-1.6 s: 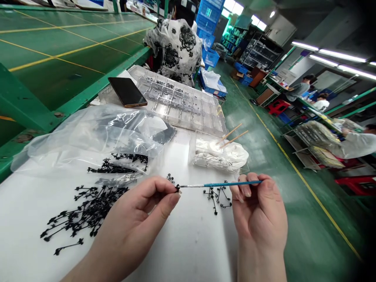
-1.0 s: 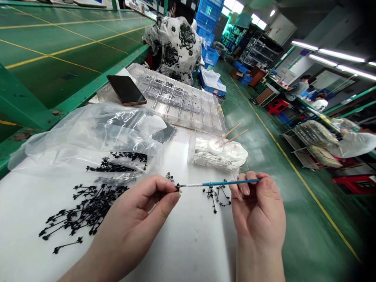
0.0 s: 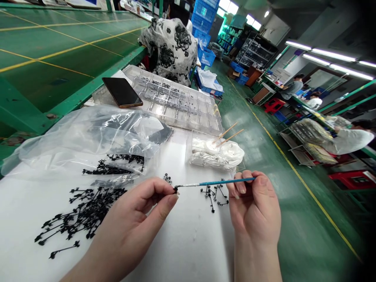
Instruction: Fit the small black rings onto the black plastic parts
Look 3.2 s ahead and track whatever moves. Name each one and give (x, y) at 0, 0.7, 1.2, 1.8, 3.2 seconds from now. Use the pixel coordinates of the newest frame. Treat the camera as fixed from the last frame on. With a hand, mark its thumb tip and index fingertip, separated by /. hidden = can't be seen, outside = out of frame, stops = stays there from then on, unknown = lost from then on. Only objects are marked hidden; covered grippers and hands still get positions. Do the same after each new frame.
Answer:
thin blue-handled brush: (216, 183) (217, 183) (243, 159) (238, 160) (238, 160)
black plastic stem part: (176, 189) (175, 189) (165, 179) (155, 171) (183, 196)
left hand: (175, 194)/(173, 199) (175, 192)/(173, 198) (165, 185)/(159, 185) (158, 175)/(153, 179) (179, 199)/(182, 209)
right hand: (259, 175)/(253, 178) (258, 174)/(254, 178) (264, 163)/(258, 168) (169, 204)/(165, 205) (195, 197)/(197, 193)

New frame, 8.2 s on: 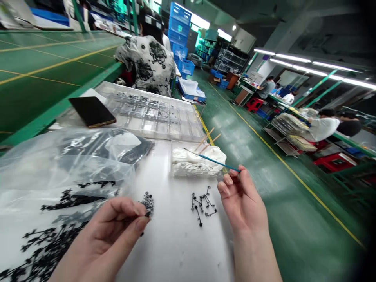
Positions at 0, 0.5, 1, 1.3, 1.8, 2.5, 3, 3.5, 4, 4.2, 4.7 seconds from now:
thin blue-handled brush: (213, 161) (186, 195) (185, 197) (187, 196) (211, 163) (215, 163) stops
black plastic stem part: (147, 214) (133, 216) (132, 216) (134, 216) (128, 212) (121, 206) (129, 207) (150, 217) (156, 222) stops
small black ring: hidden hidden hidden hidden hidden hidden hidden (162, 210) (165, 218) (161, 220) (159, 223)
left hand: (141, 214)/(126, 219) (121, 219)/(88, 253) (119, 219)/(85, 256) (120, 219)/(88, 253) unknown
right hand: (243, 169)/(239, 169) (218, 182)/(216, 186) (218, 183)/(215, 187) (217, 181)/(216, 186) (235, 168)/(235, 173) (163, 213)/(163, 211) (152, 219)/(150, 224) (162, 211)/(162, 208) (162, 223)/(164, 217) (158, 224)/(159, 220) (157, 228)/(160, 227)

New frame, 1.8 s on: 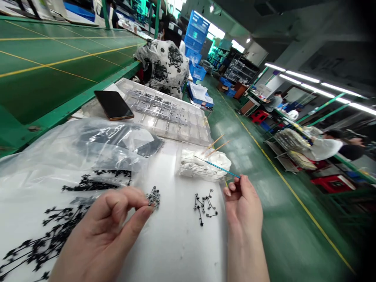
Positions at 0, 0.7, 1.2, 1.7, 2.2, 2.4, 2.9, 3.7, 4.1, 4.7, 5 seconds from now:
black plastic stem part: (149, 199) (143, 193) (149, 195) (165, 207) (170, 212) (172, 213) (170, 214) (216, 201) hidden hidden hidden
small black ring: hidden hidden hidden (173, 203) (179, 210) (174, 211) (172, 213) hidden hidden hidden hidden
white cloth: hidden (246, 266) (246, 266) (246, 266) (246, 266) (246, 266) (246, 266) (246, 266) (246, 266) (245, 264) (226, 251)
right hand: (242, 174)/(241, 179) (172, 206)/(173, 205) (159, 211)/(158, 215) (174, 204)/(172, 201) (176, 213)/(178, 208) (171, 214)/(173, 210) (169, 218)/(172, 218) (219, 202)/(219, 208) (233, 216)/(228, 219) (248, 260)/(241, 266) (235, 251)/(226, 250)

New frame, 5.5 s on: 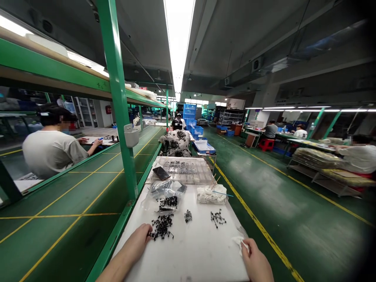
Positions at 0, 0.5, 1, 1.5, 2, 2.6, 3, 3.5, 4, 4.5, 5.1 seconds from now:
black plastic stem part: hidden hidden (149, 222) (168, 214) (189, 208) (188, 214) (187, 215) (188, 216) (188, 214) (189, 216) (185, 213)
white cloth: (240, 243) (241, 243) (243, 245) (241, 243) (249, 250) stops
left hand: (154, 236)/(153, 232) (156, 234)/(155, 232) (152, 219)/(153, 221) (171, 209)/(171, 213) (193, 207)/(194, 213) (188, 217)/(188, 217) (186, 215)/(188, 218) (185, 217)/(188, 219) (187, 216)/(189, 217) (189, 216)/(190, 223) (186, 210)/(185, 222)
right hand: (245, 244)/(243, 247) (245, 245)/(243, 246) (245, 246)/(244, 248) (242, 245)/(243, 245) (191, 212)/(188, 210) (190, 214)/(188, 211) (188, 218)/(189, 217) (189, 216)/(188, 208) (190, 214)/(188, 212) (189, 212)/(188, 213) (229, 191)/(234, 195)

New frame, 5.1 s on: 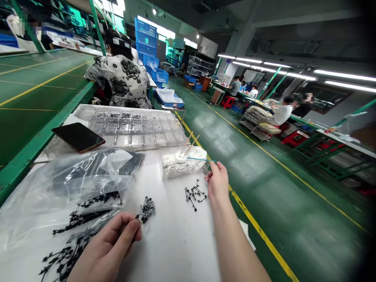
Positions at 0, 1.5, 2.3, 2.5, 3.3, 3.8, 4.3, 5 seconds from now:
thin blue-handled brush: (201, 160) (170, 196) (193, 167) (203, 160) (192, 165) stops
black plastic stem part: (137, 217) (131, 220) (135, 220) (133, 219) (128, 217) (136, 220) (145, 222) (144, 225)
left hand: (138, 217)/(137, 233) (126, 225)/(131, 231) (131, 226)/(133, 230) unknown
right hand: (213, 160)/(217, 162) (191, 177)/(190, 182) (207, 164)/(210, 167) (217, 159)/(219, 165) (143, 226)/(139, 230) (149, 220)/(148, 220) (146, 228)/(146, 219) (141, 232)/(143, 222)

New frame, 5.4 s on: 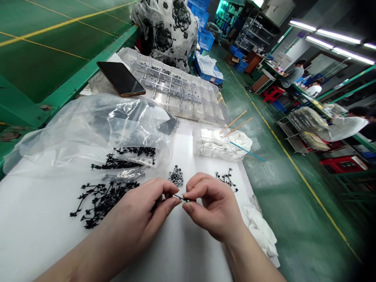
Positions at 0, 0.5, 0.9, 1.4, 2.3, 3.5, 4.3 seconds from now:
thin blue-handled brush: (243, 150) (243, 150) (243, 150) (245, 149) (216, 173) (213, 175) (211, 175)
black plastic stem part: (179, 197) (179, 194) (171, 189) (165, 194) (170, 188) stops
small black ring: (186, 201) (185, 197) (174, 197) (168, 199) hidden hidden hidden
left hand: (176, 197)/(178, 201) (174, 189)/(172, 196) (170, 186)/(165, 198) (164, 190)/(154, 197) (169, 185)/(168, 195) (170, 189)/(170, 198) (173, 190)/(171, 200)
right hand: (181, 206)/(185, 204) (180, 205)/(185, 199) (216, 176)/(218, 169) (269, 155)/(263, 161) (257, 165)/(252, 166) (251, 163)/(246, 171) (250, 163)/(244, 166)

